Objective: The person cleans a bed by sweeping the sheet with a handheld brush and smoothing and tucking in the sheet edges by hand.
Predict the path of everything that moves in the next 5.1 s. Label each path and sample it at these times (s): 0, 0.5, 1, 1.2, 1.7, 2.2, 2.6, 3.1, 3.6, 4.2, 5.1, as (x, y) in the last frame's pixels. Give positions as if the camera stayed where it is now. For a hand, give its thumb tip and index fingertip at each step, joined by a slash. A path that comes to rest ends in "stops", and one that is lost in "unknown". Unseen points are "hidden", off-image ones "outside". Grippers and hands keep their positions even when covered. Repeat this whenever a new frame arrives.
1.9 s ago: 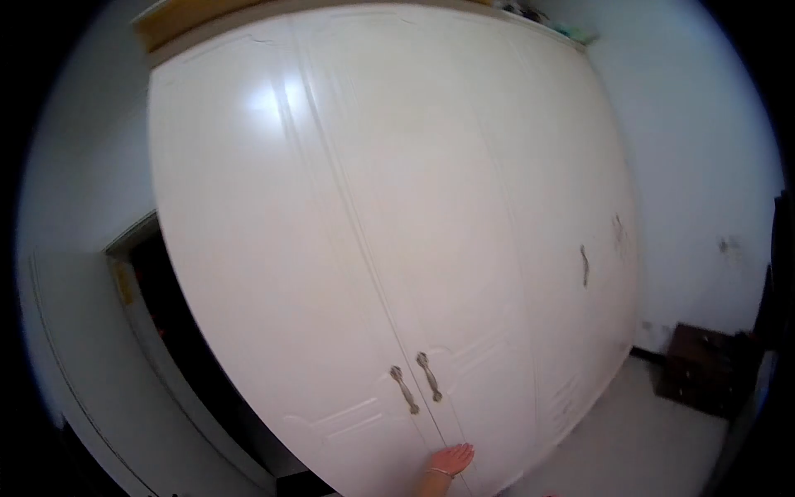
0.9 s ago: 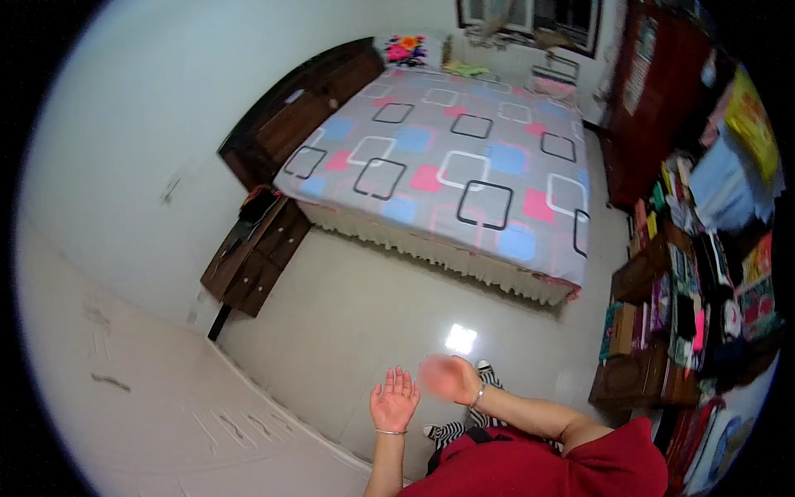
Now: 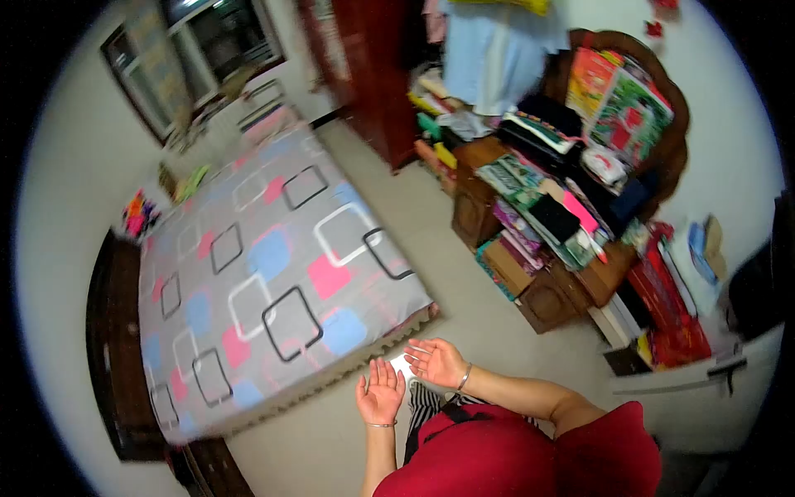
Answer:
pink bed brush with white handle: (584, 221) (584, 221) (584, 221) (584, 221) (580, 218) (589, 217) (536, 184) (444, 176) (397, 175) (342, 201) (308, 227)
left hand: (361, 376)/(371, 364) (434, 289)/(446, 284) (532, 235)/(537, 233) (564, 210)/(568, 210) (577, 215)/(579, 218) (584, 211)/(588, 214) (544, 184)/(546, 189) (451, 169)/(451, 173) (400, 172)/(403, 173) (339, 197)/(341, 194) (322, 216)/(322, 217)
right hand: (427, 342)/(413, 343) (506, 305)/(494, 299) (569, 235)/(559, 232) (597, 218)/(589, 215) (590, 239)/(593, 232) (601, 239)/(602, 236) (558, 206)/(557, 201) (471, 183)/(469, 177) (428, 163)/(425, 161) (366, 179)/(365, 179) (318, 202)/(315, 204)

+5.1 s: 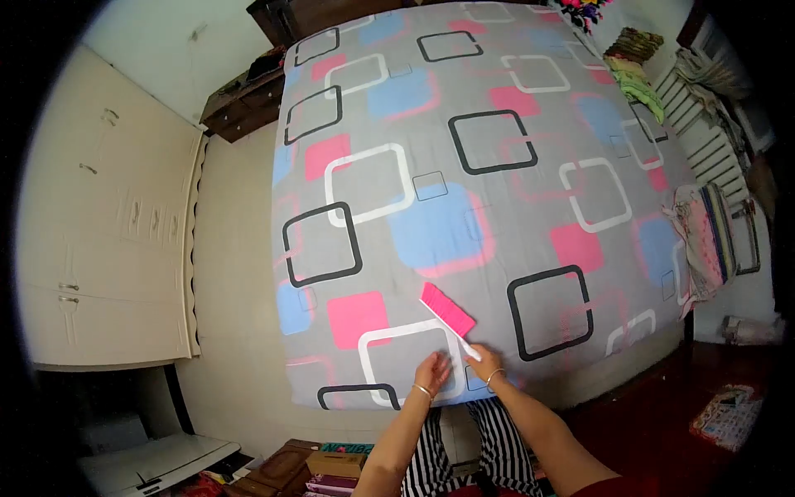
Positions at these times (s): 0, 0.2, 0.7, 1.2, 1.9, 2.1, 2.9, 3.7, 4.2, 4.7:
pink bed brush with white handle: (450, 316) (453, 315) (457, 318) (457, 318) (457, 318) (457, 318) (453, 316) (531, 336) (590, 313) (635, 253)
left hand: (434, 355)/(439, 351) (417, 377)/(419, 381) (403, 397)/(410, 398) (401, 397)/(409, 399) (392, 404)/(406, 404) (401, 396)/(404, 402) (446, 356)/(446, 356) (539, 363)/(529, 342) (612, 316)/(616, 311) (649, 250)/(649, 250)
right hand: (466, 357)/(472, 346) (477, 350)/(482, 343) (474, 387)/(473, 391) (485, 391)/(485, 389) (496, 387)/(498, 392) (495, 389)/(497, 396) (485, 348)/(490, 334) (545, 386)/(557, 369) (613, 353)/(619, 333) (653, 281)/(657, 265)

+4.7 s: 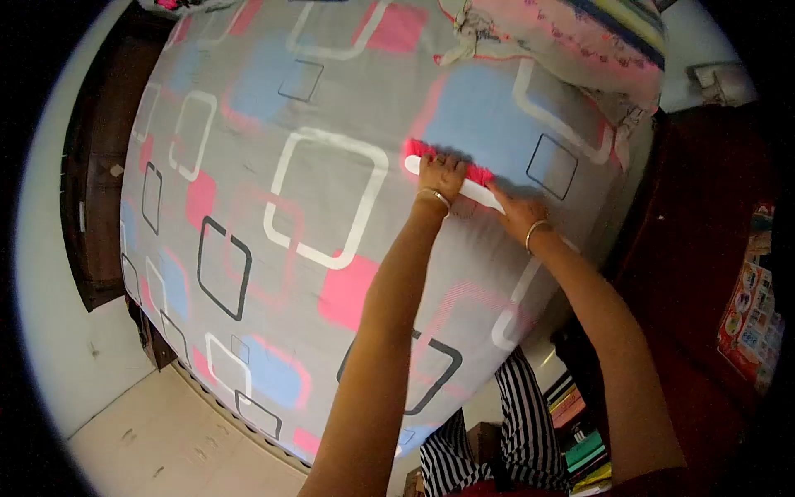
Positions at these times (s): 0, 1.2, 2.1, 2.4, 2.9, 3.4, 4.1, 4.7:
pink bed brush with white handle: (453, 178) (507, 201) (379, 407) (339, 300) (378, 179) (303, 360) (296, 178) (270, 248)
left hand: (456, 174)/(459, 168) (509, 207)/(515, 195) (374, 424)/(376, 414) (323, 321)/(319, 303) (360, 233)/(340, 210) (297, 378)/(281, 370) (287, 217)/(267, 200) (261, 278)/(248, 268)
right hand: (504, 214)/(492, 181) (559, 256)/(552, 217) (410, 439)/(400, 417) (362, 343)/(353, 307) (386, 217)/(383, 186) (312, 389)/(302, 371) (301, 224)/(298, 193) (275, 282)/(268, 259)

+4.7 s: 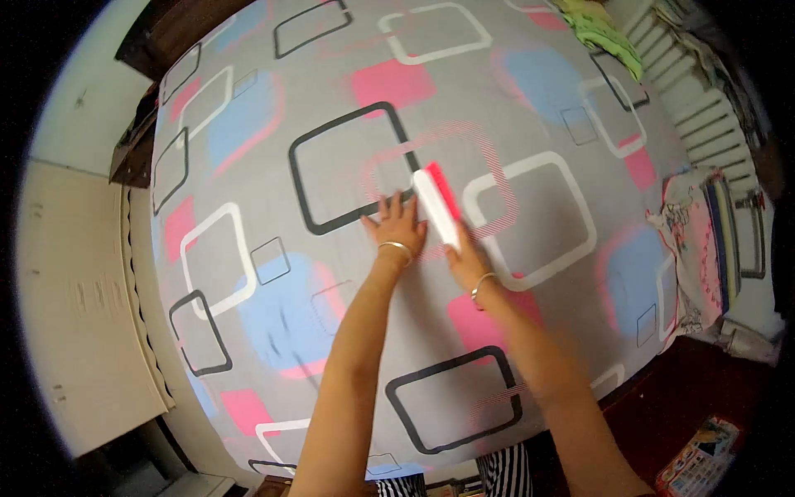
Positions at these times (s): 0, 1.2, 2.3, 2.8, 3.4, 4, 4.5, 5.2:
pink bed brush with white handle: (437, 205) (581, 155) (288, 300) (450, 215) (365, 282) (459, 175) (468, 180) (471, 188)
left hand: (421, 226)/(411, 201) (538, 189)/(539, 167) (315, 325)/(294, 309) (378, 304)/(364, 282) (381, 306)/(364, 287) (378, 303)/(364, 281) (377, 302)/(363, 282) (368, 94)/(361, 78)
right hand: (450, 248)/(461, 221) (579, 190)/(590, 173) (312, 332)/(309, 304) (461, 257)/(470, 232) (391, 326)/(397, 297) (478, 220)/(488, 211) stops

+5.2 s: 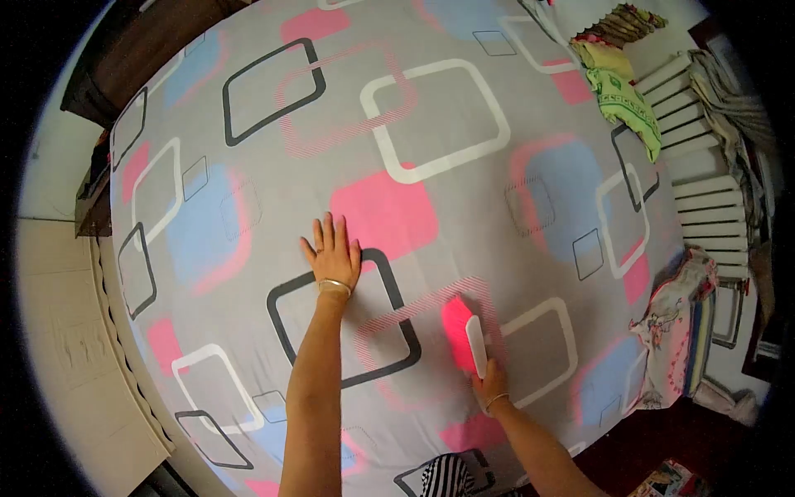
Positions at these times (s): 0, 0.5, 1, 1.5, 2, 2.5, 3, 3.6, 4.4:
pink bed brush with white handle: (467, 338) (402, 237) (393, 132) (394, 145) (391, 79) (405, 24) (415, 40) (403, 27) (436, 2)
left hand: (355, 246)/(344, 221) (347, 225)/(339, 200) (345, 224)/(337, 199) (332, 71)/(327, 56) (330, 68)/(326, 54) (330, 71)/(326, 61) (333, 72)/(330, 69) (332, 78)/(326, 74) outside
right hand: (475, 375)/(485, 364) (424, 271)/(426, 257) (403, 166)/(403, 165) (404, 167)/(404, 167) (402, 87)/(407, 87) (400, 35)/(404, 39) (412, 48)/(415, 53) (397, 30)/(403, 37) (443, 29)/(449, 26)

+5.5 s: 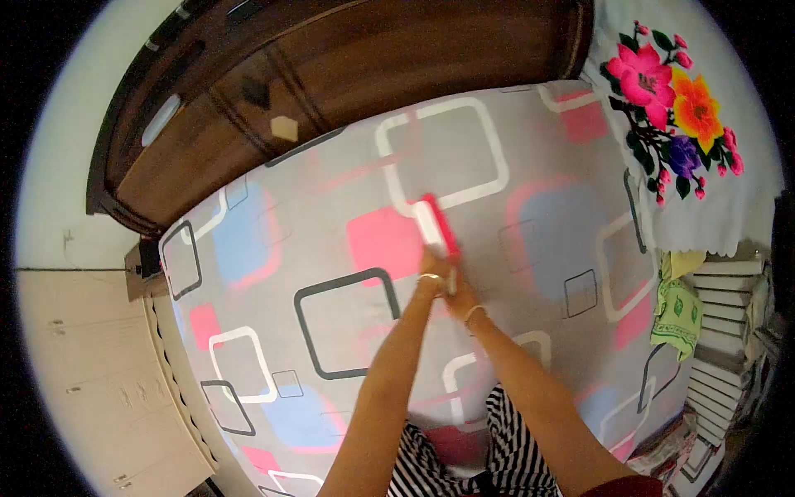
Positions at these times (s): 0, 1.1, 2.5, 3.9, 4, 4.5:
pink bed brush with white handle: (436, 230) (539, 174) (219, 305) (359, 323) (320, 348) (308, 370)
left hand: (453, 256)/(430, 245) (560, 207)/(537, 190) (231, 311)/(234, 313) (380, 352)/(362, 345) (343, 372)/(334, 377) (338, 389)/(321, 387)
right hand: (439, 289)/(452, 269) (534, 238)/(542, 222) (235, 325)/(236, 314) (375, 373)/(379, 354) (343, 391)/(344, 375) (341, 408)/(343, 389)

